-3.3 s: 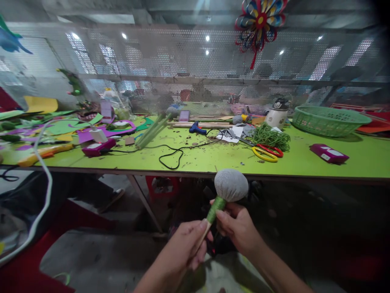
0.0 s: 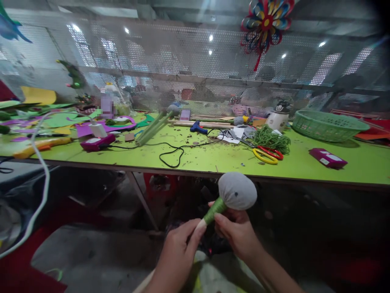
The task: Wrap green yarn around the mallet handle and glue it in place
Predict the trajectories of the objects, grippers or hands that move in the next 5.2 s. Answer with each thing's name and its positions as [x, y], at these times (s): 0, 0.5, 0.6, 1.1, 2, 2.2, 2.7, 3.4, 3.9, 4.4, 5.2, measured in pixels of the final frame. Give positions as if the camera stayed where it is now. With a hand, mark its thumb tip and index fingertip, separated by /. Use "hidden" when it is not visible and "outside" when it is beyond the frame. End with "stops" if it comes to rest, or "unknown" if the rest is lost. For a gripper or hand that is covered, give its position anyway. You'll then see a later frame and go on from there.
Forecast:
left hand: [206, 228]/[210, 230] [209, 225]/[212, 234] [209, 226]/[211, 234] [206, 225]/[207, 227] [203, 221]/[207, 242] [203, 219]/[208, 235] [203, 220]/[211, 237] [203, 223]/[211, 241] [205, 225]/[209, 231] [205, 218]/[208, 220] [205, 223]/[208, 220]

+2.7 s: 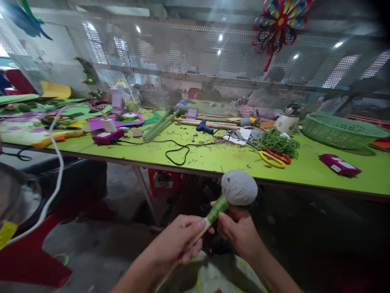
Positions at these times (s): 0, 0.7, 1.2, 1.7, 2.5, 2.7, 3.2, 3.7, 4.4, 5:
left hand: [207, 218]/[214, 236] [207, 221]/[214, 240] [209, 224]/[212, 230] [209, 217]/[211, 219] [209, 222]/[212, 219] [209, 221]/[215, 235] [211, 219]/[214, 231] [205, 216]/[207, 222] [207, 218]/[211, 221] [210, 220]/[211, 230]
right hand: [219, 215]/[212, 206] [220, 217]/[211, 205] [219, 213]/[212, 203] [220, 208]/[214, 200] [220, 209]/[215, 199] [222, 211]/[216, 200] [221, 209]/[215, 199] [218, 209]/[216, 216] [223, 213]/[218, 220] [222, 211]/[220, 219]

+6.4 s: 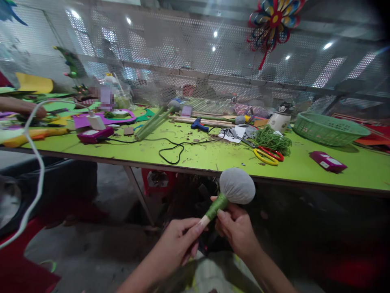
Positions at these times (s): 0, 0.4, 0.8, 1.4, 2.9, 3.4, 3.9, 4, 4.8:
left hand: [205, 223]/[208, 239] [204, 219]/[206, 219] [205, 217]/[207, 233] [205, 220]/[205, 241] [206, 227]/[212, 237] [204, 224]/[206, 225] [204, 221]/[208, 238] [203, 222]/[205, 228] [206, 220]/[210, 236]
right hand: [219, 211]/[214, 200] [218, 209]/[213, 202] [218, 210]/[213, 203] [219, 212]/[212, 202] [220, 215]/[215, 208] [218, 210]/[212, 200] [219, 208]/[213, 198] [218, 207]/[213, 197] [224, 209]/[222, 195]

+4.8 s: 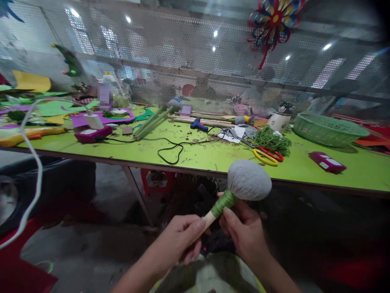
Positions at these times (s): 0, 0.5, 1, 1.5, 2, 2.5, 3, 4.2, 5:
left hand: [205, 221]/[208, 237] [203, 218]/[203, 243] [201, 220]/[203, 230] [204, 217]/[204, 229] [203, 216]/[204, 224] [207, 216]/[210, 239] [200, 223]/[204, 218] [199, 221]/[202, 219] [202, 229]/[205, 238]

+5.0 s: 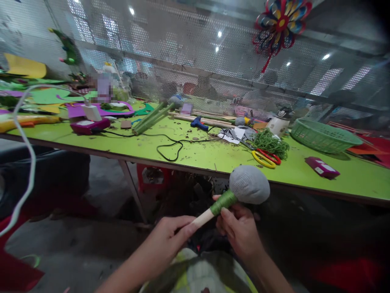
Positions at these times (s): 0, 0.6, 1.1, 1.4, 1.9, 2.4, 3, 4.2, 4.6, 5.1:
left hand: [200, 228]/[202, 237] [196, 226]/[198, 227] [196, 223]/[197, 221] [198, 225]/[197, 246] [198, 226]/[195, 245] [198, 225]/[196, 242] [199, 224]/[199, 244] [196, 223]/[201, 218] [201, 223]/[202, 239] [200, 217]/[201, 248]

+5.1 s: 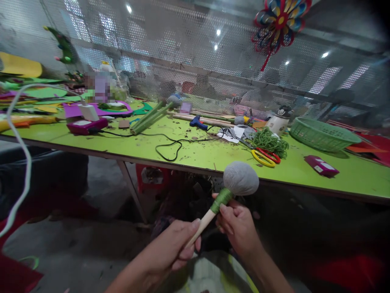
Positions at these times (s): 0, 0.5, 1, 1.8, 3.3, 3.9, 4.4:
left hand: [200, 218]/[201, 249] [202, 224]/[205, 243] [203, 224]/[206, 238] [198, 222]/[200, 244] [200, 224]/[200, 229] [199, 221]/[200, 225] [197, 223]/[197, 241]

